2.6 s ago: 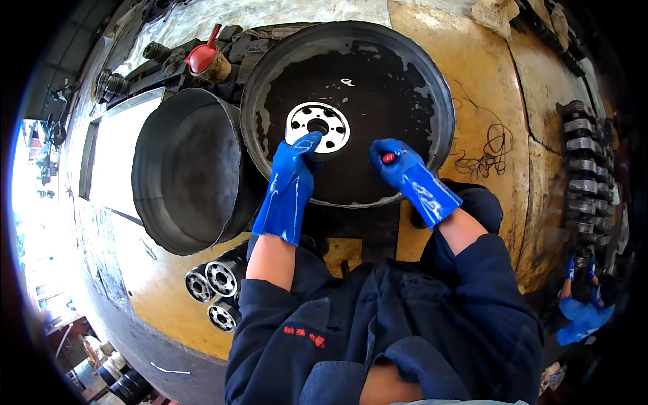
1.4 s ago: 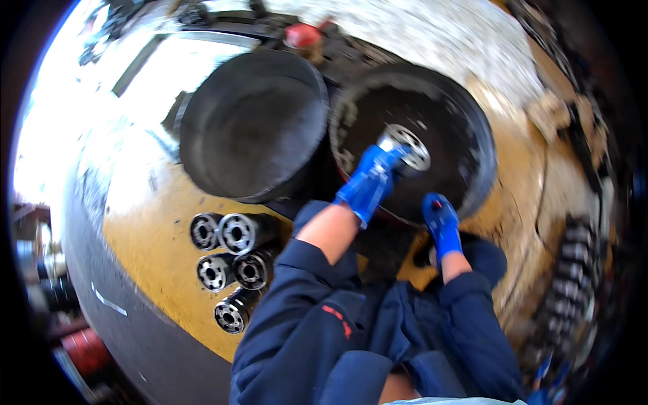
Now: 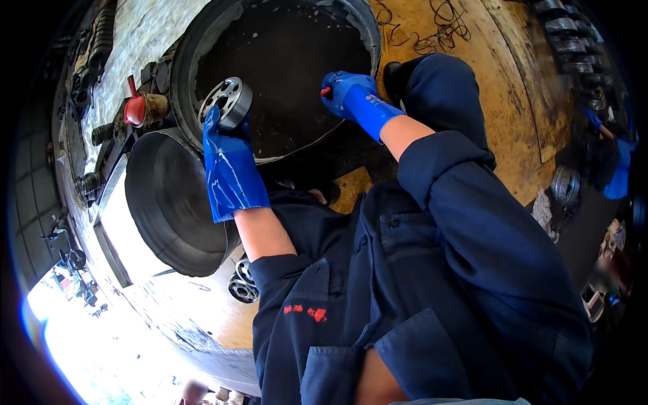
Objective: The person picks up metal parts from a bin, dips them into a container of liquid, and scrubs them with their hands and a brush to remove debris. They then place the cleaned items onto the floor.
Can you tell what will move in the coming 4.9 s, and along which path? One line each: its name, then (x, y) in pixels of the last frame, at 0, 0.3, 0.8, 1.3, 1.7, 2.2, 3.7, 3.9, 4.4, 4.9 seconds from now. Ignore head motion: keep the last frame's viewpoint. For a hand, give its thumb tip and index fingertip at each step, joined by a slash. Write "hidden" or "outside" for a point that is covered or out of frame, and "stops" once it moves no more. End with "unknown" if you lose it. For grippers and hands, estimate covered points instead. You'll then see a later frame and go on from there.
round steel gear with holes: (226, 104) (228, 104) (161, 205) (284, 289) (295, 282) (291, 278) hidden hidden hidden hidden
paintbrush with red-tipped handle: (326, 92) (326, 93) (328, 82) (330, 69) (330, 68) (332, 68) outside outside outside (329, 7)
left hand: (213, 107)/(221, 102) (216, 105)/(221, 99) (155, 215)/(152, 198) (280, 304)/(275, 295) (295, 288)/(299, 282) (295, 281)/(300, 274) (317, 110)/(317, 109) (333, 83)/(326, 76) (269, 47)/(263, 44) (223, 99)/(225, 99)
right hand: (328, 97)/(332, 92) (328, 96)/(332, 91) (324, 86)/(327, 82) (319, 78)/(325, 71) (323, 77)/(329, 71) (324, 76)/(331, 72) outside/(324, 2) outside (326, 1)/(323, 3) (312, 12)/(312, 12)

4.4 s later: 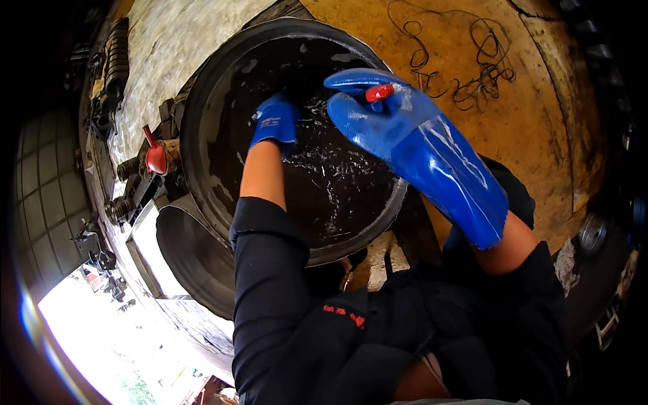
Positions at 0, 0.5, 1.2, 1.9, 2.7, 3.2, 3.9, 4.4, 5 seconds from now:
paintbrush with red-tipped handle: (379, 94) (343, 118) (299, 125) (279, 233) (283, 241) (275, 216) (306, 168) (274, 177) (302, 142)
left hand: (283, 112)/(275, 104) (241, 163)/(244, 160) (286, 179)/(302, 173) (238, 215)/(261, 183) unknown
right hand: (337, 126)/(334, 108) (319, 142)/(320, 120) (292, 150)/(308, 148) (301, 215)/(274, 204) (295, 225)/(292, 218) (292, 201)/(279, 199) (290, 204)/(301, 195) (256, 216)/(272, 200) (278, 169)/(289, 173)

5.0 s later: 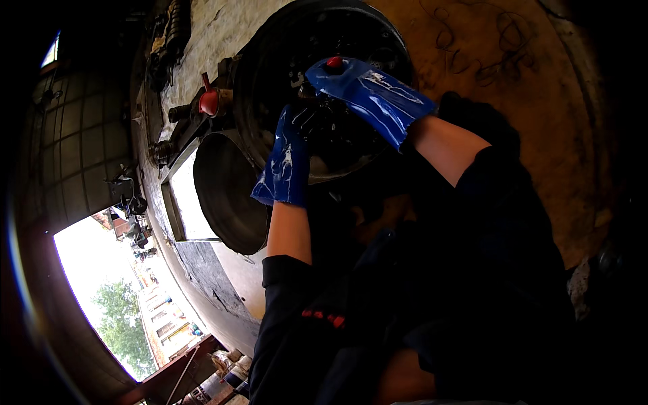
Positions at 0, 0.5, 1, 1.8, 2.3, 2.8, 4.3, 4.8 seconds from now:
paintbrush with red-tipped handle: (332, 66) (317, 124) (319, 83) (239, 79) (260, 103) (256, 195) hidden hidden
tangle of thin black rubber seals: (496, 51) (496, 51) (496, 51) (496, 51) (496, 51) (496, 51) (497, 51) (502, 29)
left hand: (282, 108)/(308, 107) (293, 111)/(304, 108) (297, 109)/(304, 106) (266, 89)/(269, 94) (255, 125)/(250, 125) (261, 211)/(254, 212) (331, 159)/(322, 149) (332, 150)/(324, 144)
right hand: (311, 78)/(320, 89) (320, 144)/(302, 128) (306, 127)/(295, 117) (335, 66)/(333, 64) (332, 85)/(328, 76) (338, 97)/(329, 89) (496, 78)/(494, 74) (530, 7)/(529, 7)

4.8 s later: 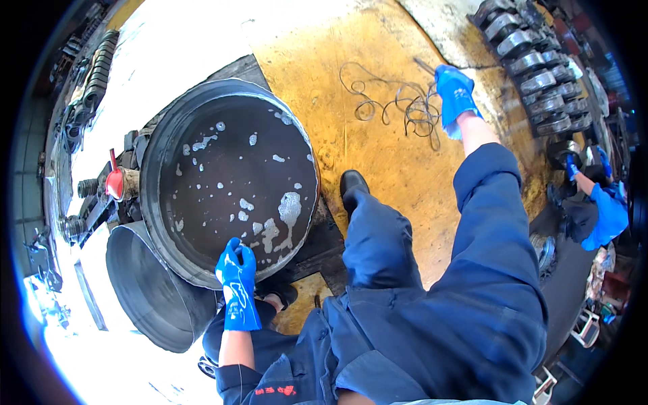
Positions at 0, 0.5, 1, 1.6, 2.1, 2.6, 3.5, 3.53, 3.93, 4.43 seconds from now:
tangle of thin black rubber seals: (407, 101) (417, 36) outside (176, 183) (207, 206) (214, 233) (248, 171) (247, 152) (235, 169) (218, 196)
left hand: (244, 248)/(235, 241) (245, 239)/(238, 233) (249, 231)/(239, 225) (217, 240)/(206, 232) (220, 249)/(210, 241) (214, 251)/(212, 246) (224, 245)/(223, 241) (222, 245)/(220, 241) (220, 249)/(218, 245) (220, 252)/(212, 246)
right hand: (439, 75)/(439, 74) outside unknown

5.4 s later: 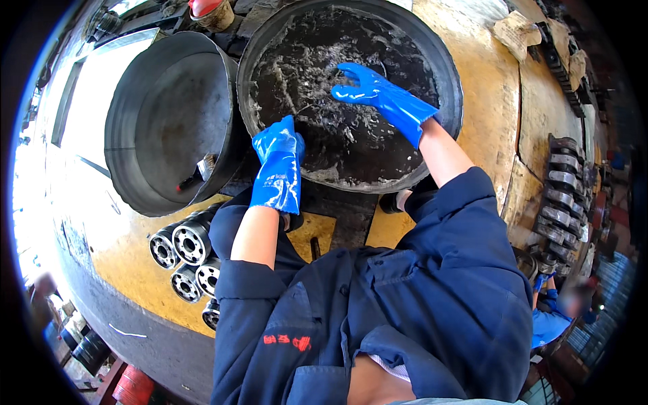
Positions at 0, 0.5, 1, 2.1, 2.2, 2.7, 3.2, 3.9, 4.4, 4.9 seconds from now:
tangle of thin black rubber seals: (339, 96) hidden hidden (349, 100) (349, 100) (375, 66) (316, 98) (296, 102) (364, 117) (367, 119)
left hand: (285, 135)/(281, 129) (292, 136)/(284, 122) (291, 136)/(284, 123) (293, 136)/(285, 125) (291, 137)/(283, 124) (298, 136)/(290, 122) (290, 136)/(284, 126) stops
right hand: (326, 102)/(326, 74) (325, 107)/(327, 105) (330, 106)/(331, 105) (386, 72)/(395, 57) (398, 74)/(405, 65) (383, 89)/(379, 87) (339, 129)/(319, 123) (305, 132)/(305, 128) (355, 109)/(361, 102) (353, 119)/(359, 108)

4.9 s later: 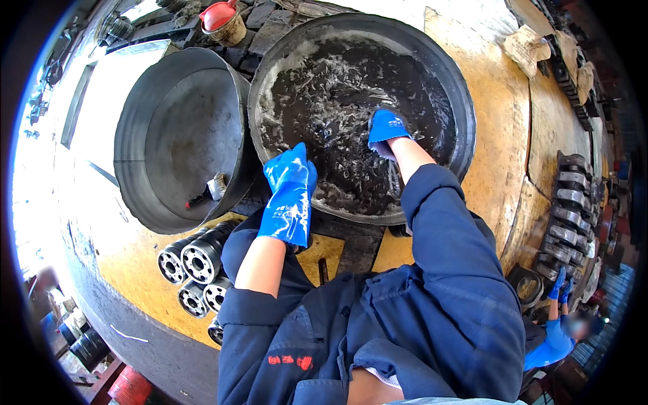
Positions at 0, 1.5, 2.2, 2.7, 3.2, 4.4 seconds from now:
left hand: (302, 164)/(294, 150) (297, 164)/(289, 147) (307, 164)/(306, 161) (305, 165)/(307, 160) (281, 174)/(278, 171) (300, 167)/(293, 159)
right hand: (364, 144)/(370, 132) (381, 111)/(380, 119) (308, 134)/(310, 131) (353, 124)/(356, 122) (351, 143)/(352, 125) (348, 111)/(348, 109)

